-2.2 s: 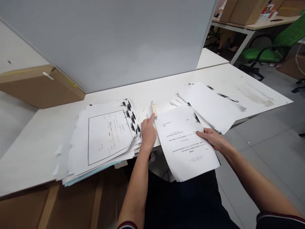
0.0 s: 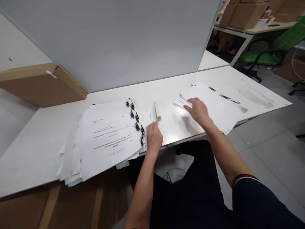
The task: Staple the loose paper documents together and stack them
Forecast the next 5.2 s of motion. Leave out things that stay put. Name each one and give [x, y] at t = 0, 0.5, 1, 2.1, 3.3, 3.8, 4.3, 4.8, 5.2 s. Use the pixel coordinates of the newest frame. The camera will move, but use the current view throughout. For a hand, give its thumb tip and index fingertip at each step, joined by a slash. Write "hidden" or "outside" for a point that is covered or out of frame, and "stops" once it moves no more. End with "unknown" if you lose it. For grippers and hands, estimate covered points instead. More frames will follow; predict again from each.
blank white paper set: [215, 107] [215, 104] [215, 103] [187, 137] [185, 136] [187, 130] [185, 130] stops
left hand: [157, 128]/[160, 120] [158, 128]/[160, 121] [159, 127]/[161, 121] [165, 129]/[163, 123] [164, 129]/[163, 124] [162, 127]/[163, 126] [158, 126]/[161, 125] stops
right hand: [183, 108]/[186, 104] [203, 115]/[204, 115] [210, 109]/[209, 112] [204, 118]/[206, 120] [208, 114]/[208, 118] [172, 140]/[173, 143] [167, 144]/[169, 145] [167, 141]/[168, 144] [165, 142]/[166, 145]

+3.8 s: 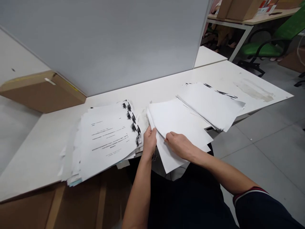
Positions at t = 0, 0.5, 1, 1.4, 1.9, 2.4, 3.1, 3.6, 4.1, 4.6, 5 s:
blank white paper set: [178, 129] [177, 129] [177, 130] [176, 130] [176, 133] [173, 85] [161, 82] [174, 124] [176, 112] [191, 147] [190, 144]
left hand: [157, 127]/[158, 125] [153, 126]/[156, 125] [152, 127]/[154, 122] [152, 126]/[154, 123] [157, 127]/[157, 123] [141, 117]/[141, 111] [143, 117]/[139, 114] [157, 132]/[154, 130] [152, 128]/[151, 126] [153, 125]/[151, 117] [151, 124]/[151, 115]
right hand: [166, 140]/[169, 142] [162, 143]/[164, 144] [161, 141]/[164, 143] [160, 142]/[161, 144] [197, 130]/[199, 132] [200, 109]/[193, 105] [197, 101]/[191, 99] [198, 104]/[200, 108] [204, 102]/[207, 106] [204, 137]/[203, 139] [203, 138]/[202, 140]

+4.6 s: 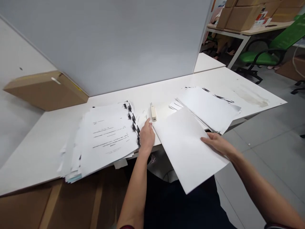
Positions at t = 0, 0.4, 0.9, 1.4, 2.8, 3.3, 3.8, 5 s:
blank white paper set: [188, 148] [187, 144] [186, 142] [185, 141] hidden [111, 136] stops
blank white paper set: [210, 108] [210, 108] [210, 108] [210, 108] [210, 108] [208, 105] hidden [177, 130]
left hand: [152, 125]/[151, 118] [150, 124]/[150, 115] [149, 126]/[152, 116] [149, 126]/[153, 116] [152, 125]/[149, 116] [150, 125]/[148, 117] [151, 125]/[149, 116] [165, 125]/[164, 125]

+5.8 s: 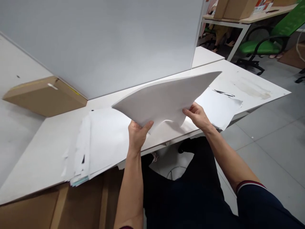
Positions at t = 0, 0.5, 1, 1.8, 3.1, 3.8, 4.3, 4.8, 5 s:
blank white paper set: [164, 99] [159, 100] [165, 112] [185, 127] [185, 138] [187, 136] [138, 120] [96, 138] [95, 140]
left hand: [152, 122]/[146, 112] [151, 117]/[146, 110] [150, 125]/[136, 117] [141, 124]/[140, 121] [149, 123]/[152, 115] [149, 125]/[152, 117] unknown

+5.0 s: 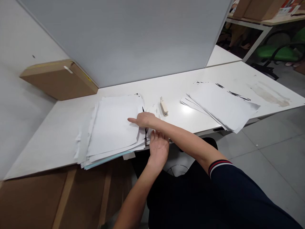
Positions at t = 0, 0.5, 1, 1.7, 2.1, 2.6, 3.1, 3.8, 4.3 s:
blank white paper set: [116, 124] [132, 119] stops
document with black printed border: hidden hidden hidden [216, 96] [206, 114] [201, 123] [180, 91] [176, 91] [181, 108]
left hand: [165, 140]/[167, 132] [175, 132]/[178, 127] [178, 125]/[180, 123] [178, 125]/[181, 122] [172, 117]/[179, 117] [177, 121]/[177, 118] [166, 111]/[159, 107] [162, 109]/[160, 108] [166, 121]/[157, 111]
right hand: [128, 120]/[139, 123] [211, 116]/[215, 108] [223, 112]/[221, 116] [219, 112]/[226, 116] [228, 125]/[232, 125] [230, 132]/[230, 131] [207, 108]/[203, 101] [201, 111]/[195, 108] [213, 93]/[217, 100]

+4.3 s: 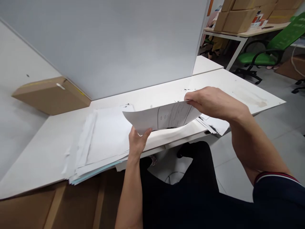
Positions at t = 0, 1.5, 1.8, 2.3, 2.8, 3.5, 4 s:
document with black printed border: [163, 116] [185, 143] [184, 142] [182, 140] [183, 139] [182, 132] [105, 134]
left hand: [152, 129]/[144, 120] [160, 135]/[160, 133] [159, 135]/[159, 133] [156, 131]/[155, 126] [152, 127]/[154, 118] unknown
right hand: [188, 102]/[192, 108] [199, 140]/[195, 142] [198, 140]/[194, 141] [196, 140]/[192, 139] [196, 141]/[192, 140] [199, 130]/[194, 129] [122, 128]/[127, 130]

